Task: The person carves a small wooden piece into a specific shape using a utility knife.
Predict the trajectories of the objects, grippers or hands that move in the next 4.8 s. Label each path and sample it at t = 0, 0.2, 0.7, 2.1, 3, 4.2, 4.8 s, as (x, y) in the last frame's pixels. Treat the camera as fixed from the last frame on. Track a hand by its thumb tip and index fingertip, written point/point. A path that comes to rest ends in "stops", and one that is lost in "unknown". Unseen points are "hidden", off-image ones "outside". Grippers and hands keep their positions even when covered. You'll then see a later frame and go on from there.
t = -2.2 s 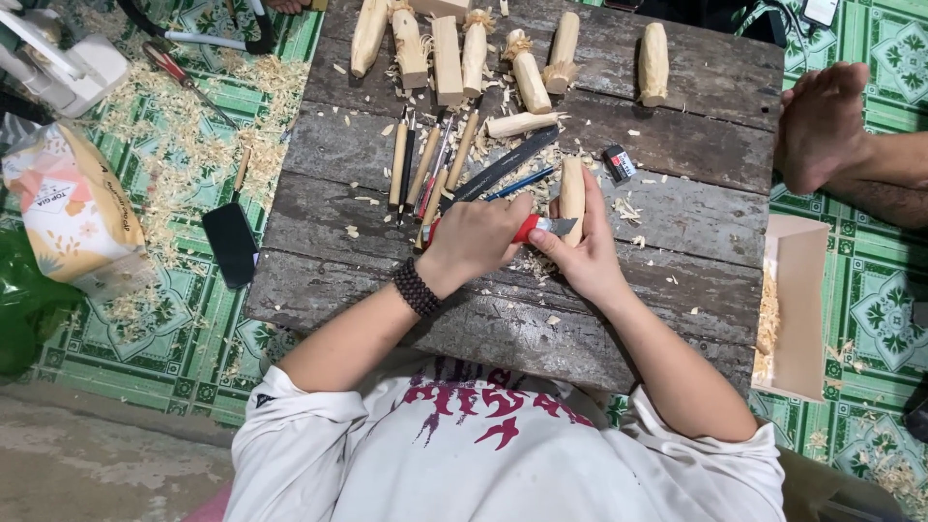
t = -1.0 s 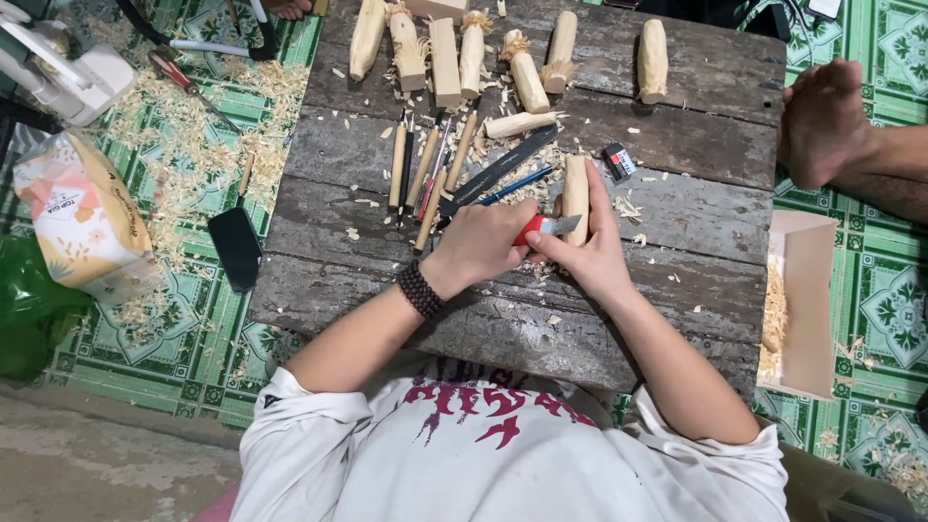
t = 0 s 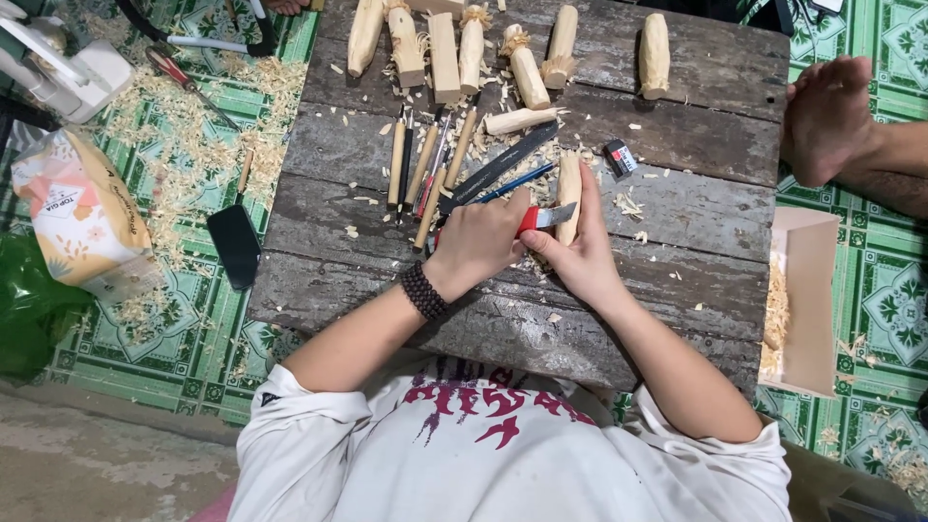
red utility knife: (532, 218) (531, 215) (525, 210) (493, 192) (502, 205) (525, 216) (524, 220)
thick carved wooden piece with a knot: (568, 196) (568, 196) (575, 197) (562, 216) (573, 173) (578, 184) (575, 186)
left hand: (521, 236)/(510, 217) (517, 235)/(511, 214) (514, 230)/(509, 209) (523, 192)/(529, 194) (537, 198)/(538, 195) (550, 219)/(552, 221) (551, 226)/(549, 234)
right hand: (519, 233)/(585, 156) (517, 229)/(578, 161) (524, 226)/(577, 169) (570, 203)/(576, 189) (556, 211)/(590, 153) (567, 205)/(593, 162) (559, 211)/(590, 170)

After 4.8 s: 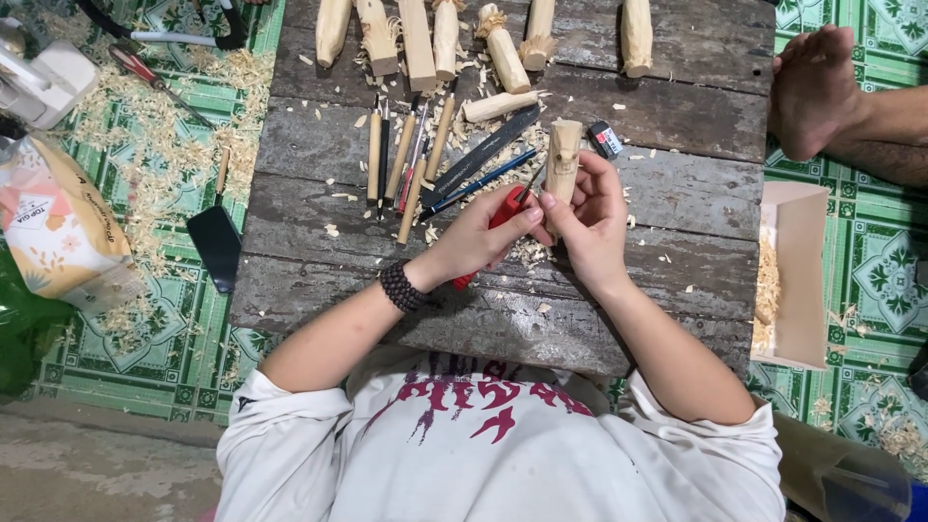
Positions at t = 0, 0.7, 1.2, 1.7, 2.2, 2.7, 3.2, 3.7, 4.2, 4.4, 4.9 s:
red utility knife: (509, 207) (505, 223) (480, 215) (467, 210) (418, 163) (425, 166) (444, 167) (469, 195) (495, 219) (491, 205) (488, 188)
thick carved wooden piece with a knot: (561, 170) (568, 181) (547, 213) (548, 184) (570, 57) (570, 50) (577, 78) stops
slim tapered wooden piece: (499, 106) (499, 106) (499, 106) (499, 106) (499, 106) (499, 106) (520, 118) (553, 218) (545, 201) (535, 189) (562, 194)
left hand: (536, 212)/(535, 221) (537, 232)/(540, 240) (525, 225)/(522, 227) (503, 197)/(504, 204) (446, 148)/(449, 156) (446, 147)/(448, 144) (460, 157)/(462, 160) (504, 207)/(516, 204) (536, 247)/(523, 244) (530, 231)/(523, 217) (492, 194)/(500, 191)
right hand: (545, 196)/(576, 152) (556, 212)/(574, 164) (554, 249)/(549, 195) (547, 202)/(544, 165) (557, 76)/(594, 43) (531, 92)/(537, 76) (558, 118)/(560, 106) (605, 172)/(598, 187) (592, 181)/(576, 168) (529, 215)/(527, 196) (576, 202)/(559, 161)

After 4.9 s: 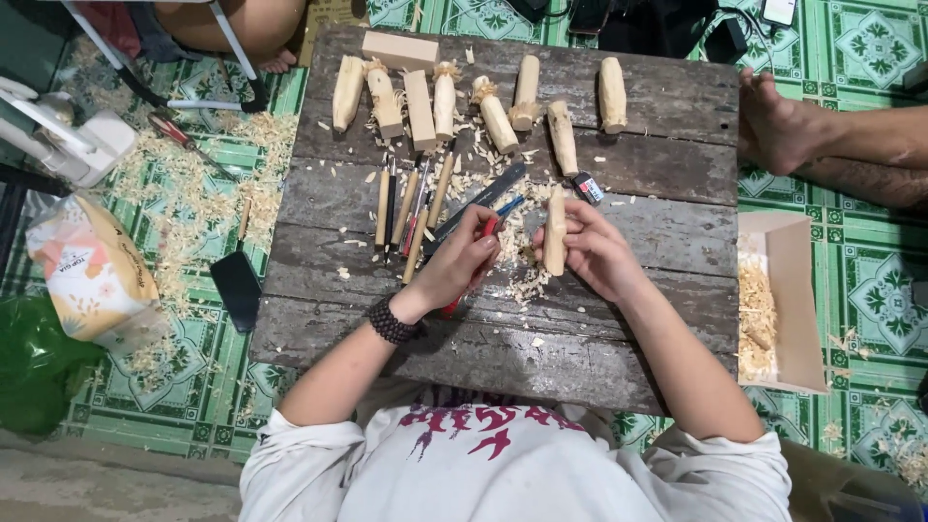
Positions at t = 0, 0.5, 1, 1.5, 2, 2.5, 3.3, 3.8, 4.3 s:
red utility knife: (489, 229) (511, 239) (494, 231) (500, 239) (518, 251) stops
slim tapered wooden piece: (555, 232) (554, 237) (544, 260) (550, 237) (552, 233) (554, 233) (557, 232) (560, 234) (554, 238)
left hand: (492, 234)/(500, 231) (521, 254)/(519, 232) (504, 240)/(506, 229) (516, 252)/(512, 231) (524, 265)/(522, 232) (528, 262)/(521, 229) (520, 266)/(525, 230) (517, 262)/(529, 226) (513, 263)/(527, 227)
right hand: (570, 238)/(552, 202) (551, 237)/(534, 217) (548, 259)/(518, 250) (548, 236)/(531, 221) (535, 255)/(535, 209) (532, 251)/(540, 206) (527, 258)/(545, 194) (520, 271)/(544, 195) (516, 267)/(535, 212)

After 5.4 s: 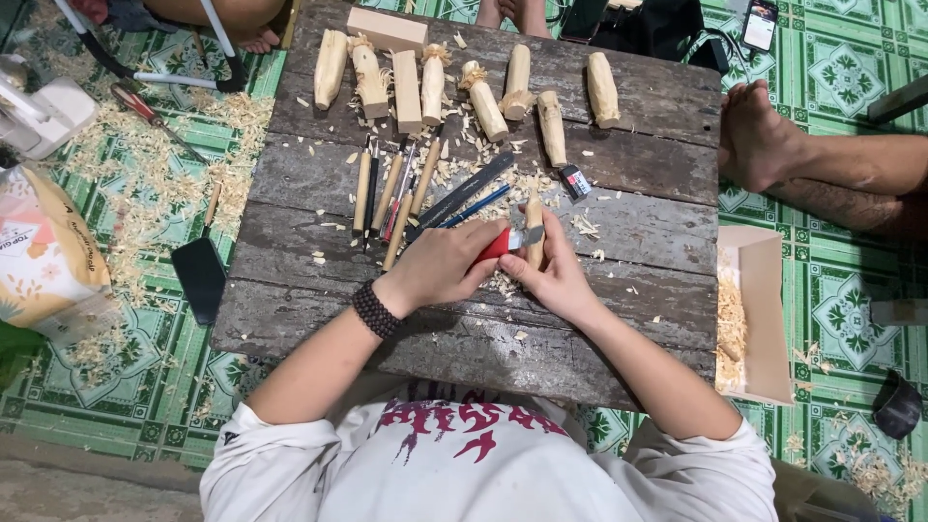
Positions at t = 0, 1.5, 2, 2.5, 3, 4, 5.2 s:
right hand: (502, 258)/(522, 206) (502, 256)/(520, 212) (506, 251)/(522, 221) (504, 258)/(525, 210) (503, 257)/(525, 214) (508, 249)/(523, 225) (508, 256)/(527, 212)

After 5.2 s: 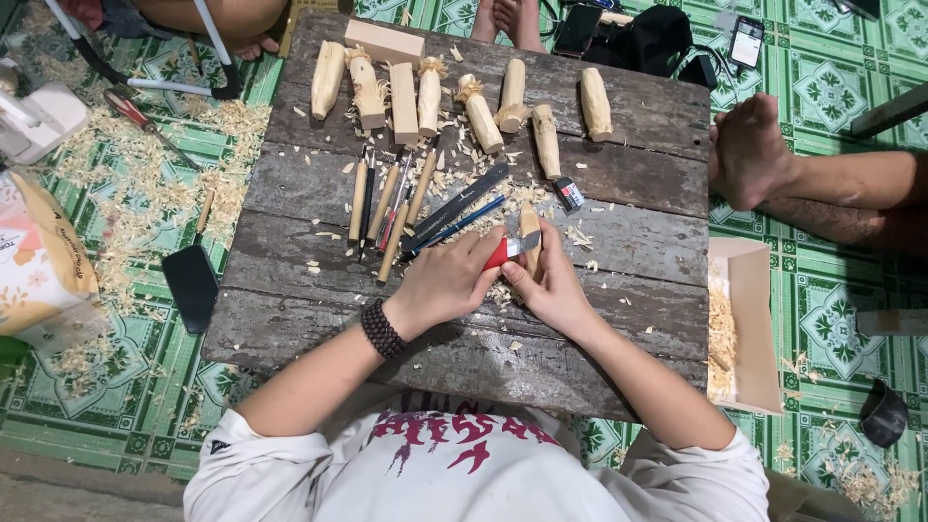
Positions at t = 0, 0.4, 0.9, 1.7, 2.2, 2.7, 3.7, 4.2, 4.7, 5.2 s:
right hand: (503, 264)/(522, 221) (504, 264)/(522, 223) (505, 263)/(521, 225) (505, 253)/(515, 235) (495, 262)/(520, 220) (496, 259)/(522, 221) (498, 255)/(521, 222) (496, 257)/(518, 232) (493, 252)/(517, 242) (501, 259)/(521, 231)

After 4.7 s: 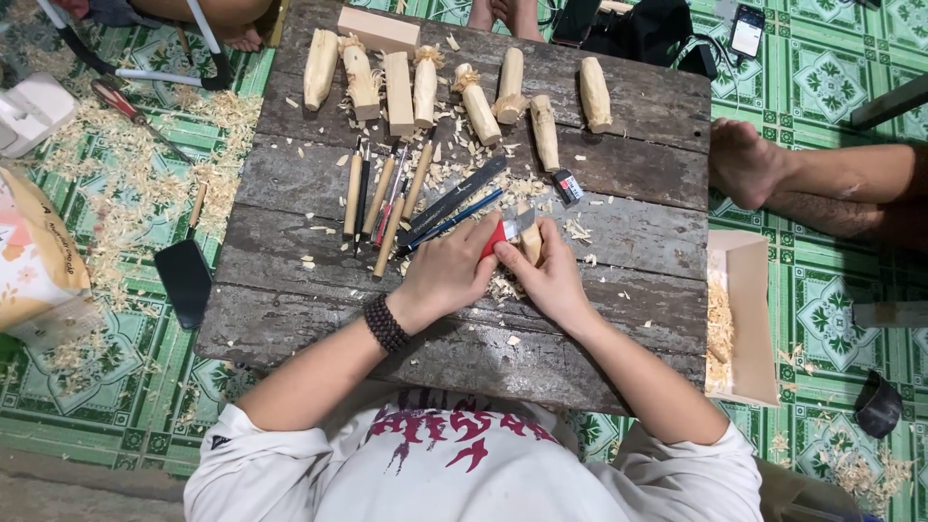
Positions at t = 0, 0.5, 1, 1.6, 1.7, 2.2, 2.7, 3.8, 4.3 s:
right hand: (492, 247)/(516, 236) (500, 254)/(520, 225) (494, 266)/(518, 229) (491, 259)/(516, 224) (493, 254)/(516, 228) (496, 247)/(515, 224) (491, 253)/(514, 227) stops

